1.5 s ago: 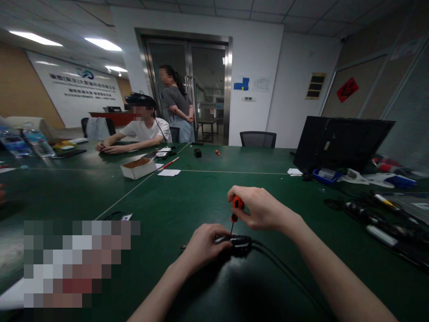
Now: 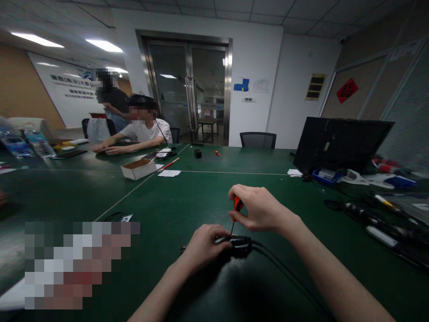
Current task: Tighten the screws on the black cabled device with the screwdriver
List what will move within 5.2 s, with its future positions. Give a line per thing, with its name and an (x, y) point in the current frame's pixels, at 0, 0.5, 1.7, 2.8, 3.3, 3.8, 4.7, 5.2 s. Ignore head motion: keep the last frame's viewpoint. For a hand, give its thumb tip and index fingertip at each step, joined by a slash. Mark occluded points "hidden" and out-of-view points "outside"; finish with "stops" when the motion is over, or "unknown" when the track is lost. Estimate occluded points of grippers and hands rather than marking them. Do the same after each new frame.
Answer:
right hand: (231, 213)/(233, 204) (225, 213)/(236, 204) (228, 213)/(234, 206) (227, 208)/(235, 202) (223, 213)/(232, 213) (224, 207)/(233, 202) (222, 204)/(233, 204) (231, 212)/(230, 208)

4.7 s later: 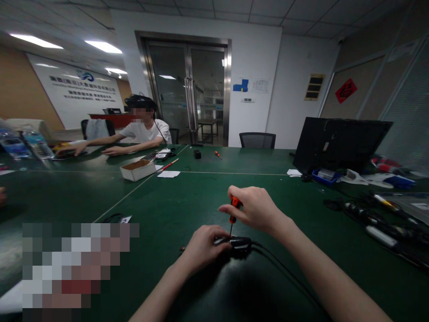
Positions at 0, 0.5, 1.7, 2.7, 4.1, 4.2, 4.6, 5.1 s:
right hand: (222, 205)/(232, 205) (230, 213)/(229, 208) (222, 209)/(230, 209) (229, 212)/(227, 206) (228, 210)/(230, 201) (233, 211)/(230, 201) (223, 199)/(227, 203) (229, 206)/(228, 193)

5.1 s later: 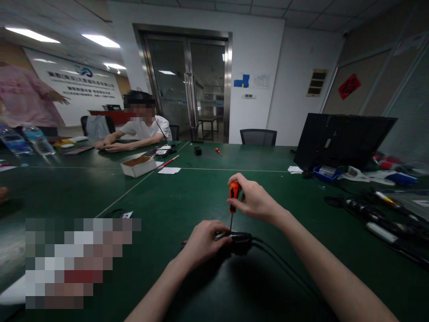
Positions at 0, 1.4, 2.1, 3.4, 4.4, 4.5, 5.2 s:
right hand: (229, 202)/(228, 189) (223, 189)/(232, 183) (225, 189)/(231, 183) (227, 192)/(230, 183) (228, 193)/(234, 181) (228, 192)/(231, 182) (230, 192)/(230, 186)

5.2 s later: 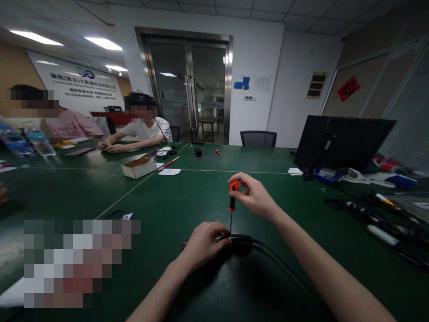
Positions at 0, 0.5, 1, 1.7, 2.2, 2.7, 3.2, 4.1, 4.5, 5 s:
orange and black screwdriver: (233, 206) (233, 206) (234, 206) (235, 207) (234, 206) (242, 197) (238, 220) (236, 206) stops
right hand: (231, 193)/(230, 188) (227, 194)/(232, 183) (226, 198)/(231, 185) (229, 197)/(233, 182) (230, 196)/(232, 183) (239, 186)/(236, 181) (231, 234)/(230, 233) (232, 198)/(231, 189) (230, 194)/(233, 185) (227, 196)/(232, 185)

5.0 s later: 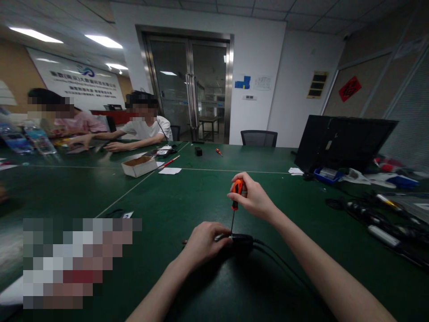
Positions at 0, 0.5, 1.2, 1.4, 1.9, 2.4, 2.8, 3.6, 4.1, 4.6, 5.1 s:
orange and black screwdriver: (235, 205) (234, 205) (233, 205) (235, 205) (235, 205) (238, 197) (237, 218) (235, 222) (237, 210) (256, 247) (358, 254)
black and silver cabled device: (233, 239) (233, 239) (233, 239) (233, 239) (233, 239) (232, 239) (232, 239) (233, 239) (231, 239) (239, 252) (330, 241)
left hand: (230, 240)/(232, 240) (230, 239)/(231, 239) (230, 239)/(231, 239) (230, 239)/(231, 239) (230, 240)/(231, 239) (230, 240)/(232, 237) (227, 240)/(230, 241) (229, 239)/(227, 244) (229, 242)/(227, 239) (236, 252)/(235, 246) (233, 238)/(232, 240)
right hand: (228, 196)/(233, 184) (232, 195)/(229, 184) (228, 196)/(229, 183) (229, 193)/(235, 182) (228, 195)/(233, 182) (236, 187)/(235, 177) (227, 229)/(228, 225) (231, 230)/(227, 231) (230, 216)/(229, 215) (246, 263)/(251, 256) (339, 249)/(339, 256)

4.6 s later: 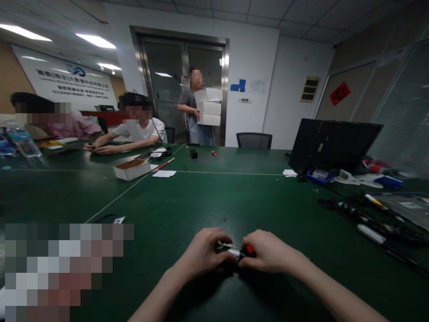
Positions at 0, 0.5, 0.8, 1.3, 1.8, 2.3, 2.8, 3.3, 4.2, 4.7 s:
orange and black screwdriver: (251, 250) (348, 252) (370, 243) (310, 234) (257, 225) (271, 239) hidden hidden hidden hidden
black and silver cabled device: (234, 255) (322, 241) (346, 233) stops
left hand: (232, 255)/(230, 249) (228, 241)/(227, 243) (226, 239)/(225, 242) (225, 241)/(224, 243) (223, 242)/(223, 243) (221, 239)/(222, 240) (219, 235)/(225, 241) (221, 236)/(226, 243) (225, 239)/(227, 239) (224, 240)/(227, 241)
right hand: (242, 265)/(247, 258) (331, 249)/(331, 255) (352, 238)/(360, 251) (278, 218)/(274, 222) (227, 222)/(226, 225) (226, 228)/(225, 229) (227, 227)/(226, 231) (228, 231)/(225, 233) (338, 231)/(335, 230) unknown

